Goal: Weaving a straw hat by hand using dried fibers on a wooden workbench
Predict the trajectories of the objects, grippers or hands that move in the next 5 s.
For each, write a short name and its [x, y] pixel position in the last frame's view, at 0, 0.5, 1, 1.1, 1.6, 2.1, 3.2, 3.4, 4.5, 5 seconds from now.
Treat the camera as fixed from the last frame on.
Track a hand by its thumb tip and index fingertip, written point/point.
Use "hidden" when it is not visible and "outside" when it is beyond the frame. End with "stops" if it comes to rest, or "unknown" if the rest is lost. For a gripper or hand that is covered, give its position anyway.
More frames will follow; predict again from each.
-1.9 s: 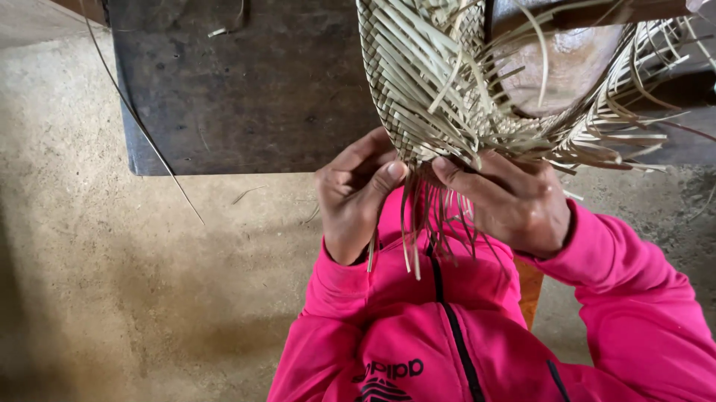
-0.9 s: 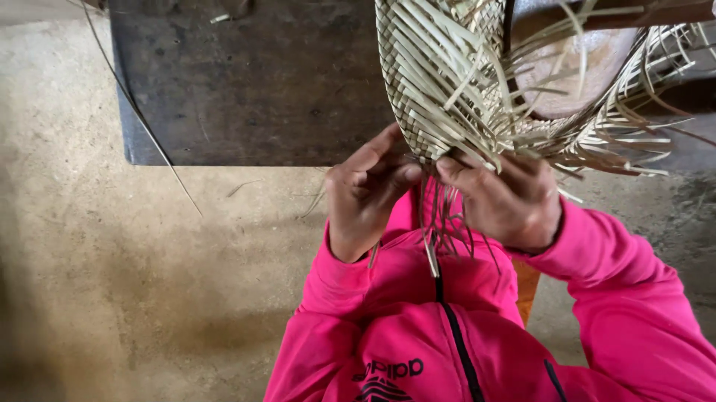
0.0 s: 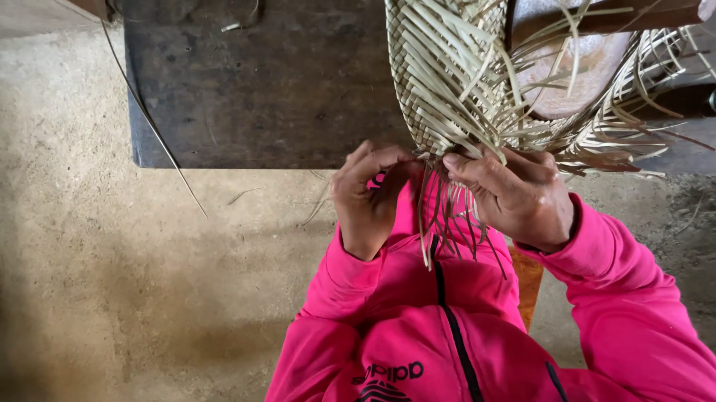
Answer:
left hand: [416, 163]/[417, 162] [410, 150]/[417, 154] [410, 150]/[415, 157] [412, 147]/[412, 164] [428, 156]/[418, 154] [423, 160]/[390, 121] [416, 148]/[370, 112] [411, 153]/[372, 117] [426, 157]/[407, 125] [409, 160]/[394, 124]
right hand: [456, 161]/[448, 164] [457, 165]/[451, 165] [462, 167]/[452, 169] [461, 164]/[451, 169] [462, 162]/[444, 159] [469, 172]/[439, 161] [590, 252]/[605, 250] [480, 192]/[467, 183] [469, 166]/[446, 166] [481, 173]/[441, 160]

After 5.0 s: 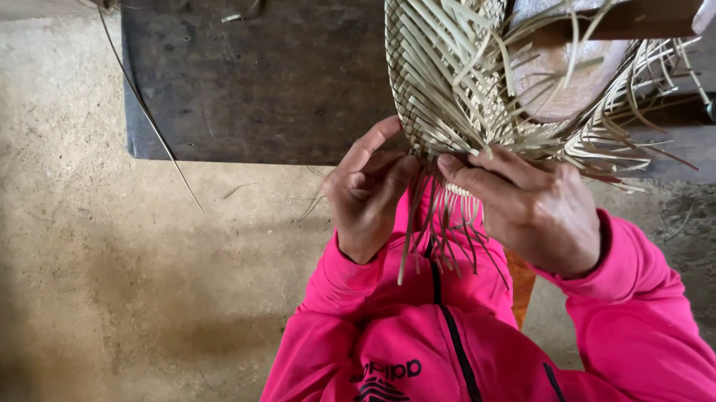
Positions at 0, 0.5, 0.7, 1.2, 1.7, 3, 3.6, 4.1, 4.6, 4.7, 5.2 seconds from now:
left hand: [411, 159]/[397, 122] [409, 160]/[399, 125] [411, 159]/[399, 124] [410, 158]/[397, 123] [410, 162]/[399, 124] [400, 220]/[406, 233] [394, 163]/[406, 156] [407, 156]/[402, 162] [412, 159]/[406, 160] [413, 159]/[402, 167] [422, 155]/[350, 105]
right hand: [483, 175]/[444, 161] [473, 175]/[449, 164] [466, 168]/[450, 163] [465, 169]/[444, 162] [467, 165]/[440, 166] [454, 175]/[442, 167] [449, 174]/[440, 164] [458, 174]/[435, 168] [470, 183]/[440, 158] [470, 190]/[440, 159] [498, 192]/[435, 158]

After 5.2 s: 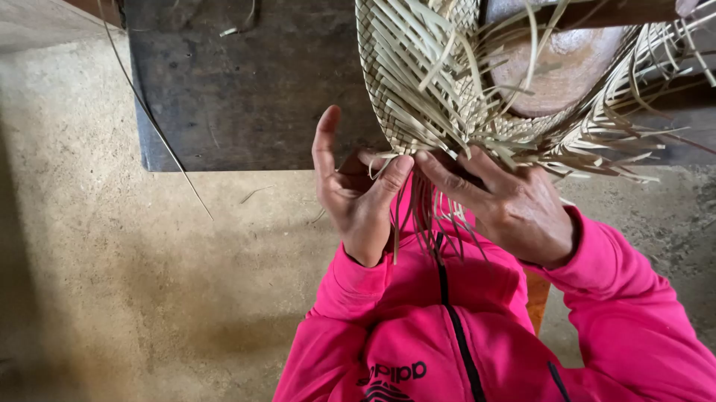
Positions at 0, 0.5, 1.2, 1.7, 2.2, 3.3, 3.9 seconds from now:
left hand: [406, 158]/[334, 112] [398, 156]/[325, 119] [404, 162]/[381, 130] [406, 161]/[383, 128] [417, 166]/[399, 136] [405, 171]/[394, 142] [375, 169]/[376, 146]
right hand: [493, 189]/[424, 160] [534, 197]/[472, 171] [475, 181]/[436, 167] [465, 172]/[437, 172] [467, 174]/[445, 169] [454, 167]/[427, 169] [437, 167]/[431, 171]

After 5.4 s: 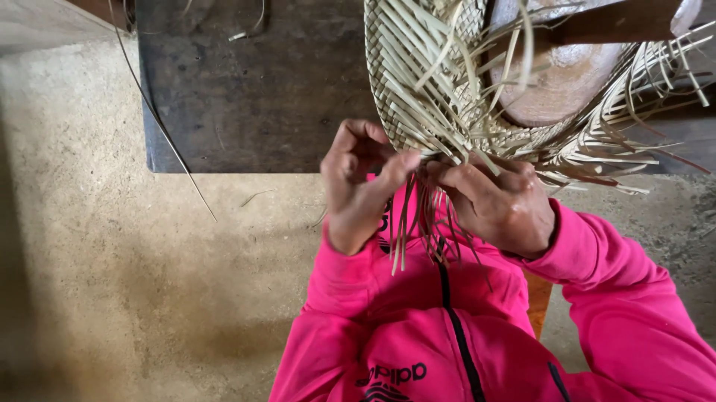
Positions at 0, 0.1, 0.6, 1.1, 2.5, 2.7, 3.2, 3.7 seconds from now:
partly woven straw hat: [487, 88] [487, 88] [484, 91] [485, 90] [486, 97] [484, 94] [478, 90] [469, 87]
left hand: [415, 154]/[388, 138] [413, 167]/[387, 137] [395, 161]/[351, 125] [414, 166]/[332, 126] [391, 162]/[392, 151] [391, 164]/[396, 156] [380, 166]/[391, 155] [370, 145]/[372, 135]
right hand: [448, 169]/[434, 177] [454, 169]/[440, 175] [457, 184]/[424, 173] [466, 195]/[414, 163] [487, 202]/[483, 203] [454, 179]/[440, 174] [434, 172]/[432, 166] [437, 167]/[432, 166]

